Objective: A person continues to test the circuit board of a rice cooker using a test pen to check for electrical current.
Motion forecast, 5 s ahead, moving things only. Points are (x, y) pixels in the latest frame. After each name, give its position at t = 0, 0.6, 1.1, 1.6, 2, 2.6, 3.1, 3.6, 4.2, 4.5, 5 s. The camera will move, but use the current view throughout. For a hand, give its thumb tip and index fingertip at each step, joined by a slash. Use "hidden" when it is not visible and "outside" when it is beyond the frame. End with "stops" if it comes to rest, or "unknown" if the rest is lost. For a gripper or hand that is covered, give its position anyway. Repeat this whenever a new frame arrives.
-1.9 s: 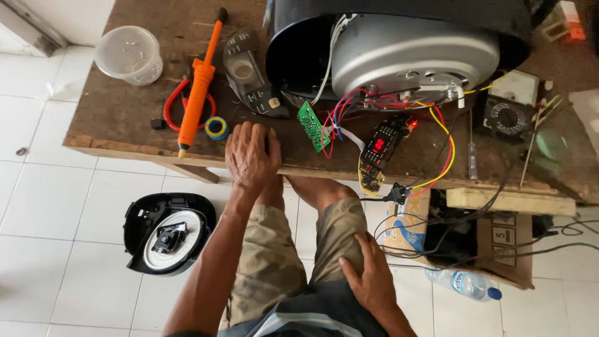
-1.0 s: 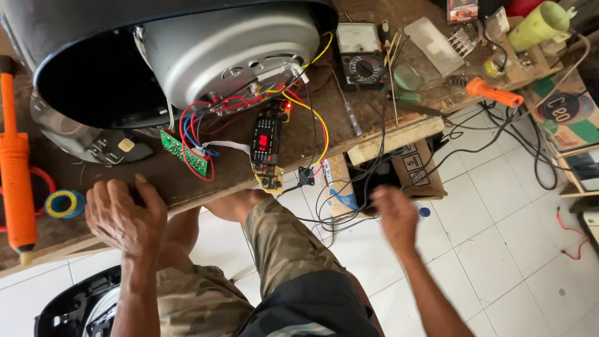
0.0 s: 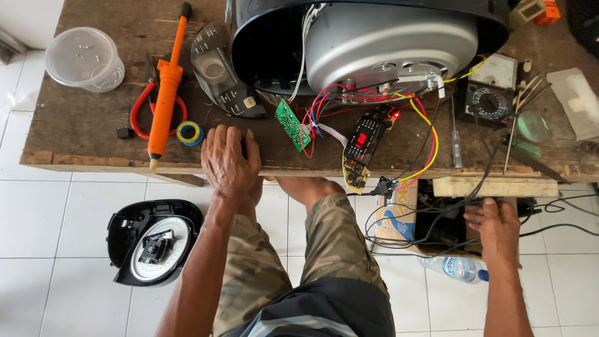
clear-handled test pen: (455, 138) (455, 138) (455, 138) (455, 138) (455, 138) (455, 138) (455, 138) (455, 138) (455, 138) (455, 138) (482, 137)
right hand: (488, 199)/(483, 203) (489, 200)/(482, 203) (489, 200)/(482, 203) (490, 200)/(482, 203) (489, 200)/(482, 205) (490, 201)/(483, 205) (489, 200)/(482, 204) (490, 201)/(483, 202) (490, 200)/(491, 202) (531, 195)/(529, 188) (493, 156)/(499, 162)

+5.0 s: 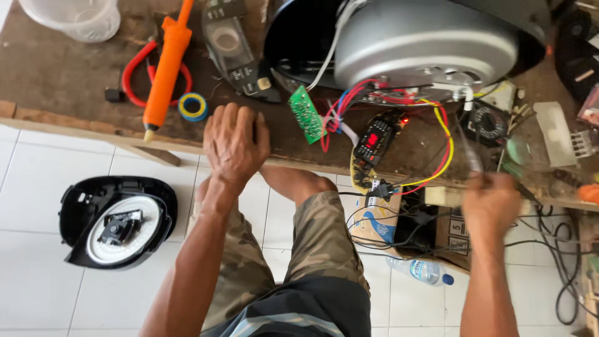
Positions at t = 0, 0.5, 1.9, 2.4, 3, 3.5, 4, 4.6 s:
clear-handled test pen: (471, 154) (501, 147) (330, 80) (335, 77) (330, 73) (328, 74) (332, 73) (327, 76)
right hand: (478, 172)/(483, 179) (550, 144)/(530, 124) (321, 67)/(342, 55) (331, 49)/(352, 51) (318, 63)/(340, 43) (314, 64)/(336, 44) (324, 52)/(344, 49) (316, 56)/(340, 49)

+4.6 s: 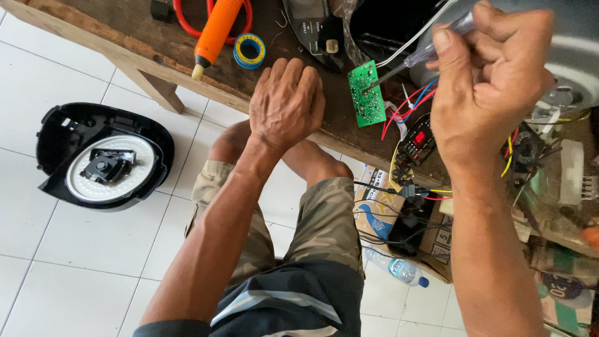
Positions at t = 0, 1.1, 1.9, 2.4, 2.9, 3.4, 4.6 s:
clear-handled test pen: (421, 54) (413, 54) (416, 57) (424, 70) (424, 82) (419, 83) (440, 82)
right hand: (446, 26)/(480, 25) (434, 27)/(462, 32) (440, 31)/(464, 37) (451, 56)/(489, 59) (451, 77)/(483, 83) (442, 77)/(466, 82) (478, 74)/(513, 87)

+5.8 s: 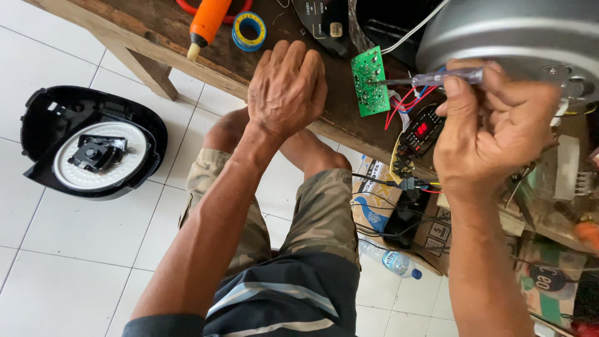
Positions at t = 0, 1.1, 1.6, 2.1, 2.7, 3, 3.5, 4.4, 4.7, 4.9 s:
clear-handled test pen: (428, 80) (430, 98) (432, 99) (432, 100) (499, 114) (556, 132) (567, 236) (437, 272) (419, 277) (392, 294)
black two-pin power plug: hidden hidden hidden hidden hidden hidden hidden (463, 223) (447, 240) (418, 252)
right hand: (457, 76)/(492, 84) (466, 109)/(497, 125) (470, 111)/(497, 127) (473, 113)/(498, 129) (566, 134)/(534, 135) outside/(572, 195) outside (463, 218)/(458, 223) (447, 241)/(440, 249) (412, 258)/(406, 263)

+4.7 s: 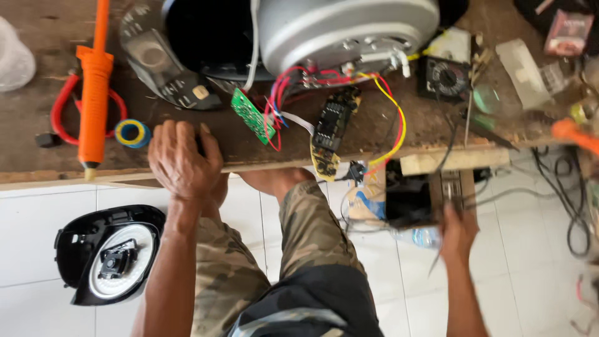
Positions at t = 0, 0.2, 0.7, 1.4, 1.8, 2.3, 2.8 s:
clear-handled test pen: (437, 256) (419, 284) (419, 290) (429, 273) (435, 263) (433, 243) (433, 238)
black two-pin power plug: (447, 208) (427, 231) (422, 232) (422, 231) (454, 210) (457, 189) (456, 186)
right hand: (448, 208)/(445, 219) (423, 239)/(421, 247) (419, 238)/(416, 240) (419, 238)/(422, 237) (451, 212)/(448, 213) (456, 191)/(451, 194) (456, 188)/(450, 193)

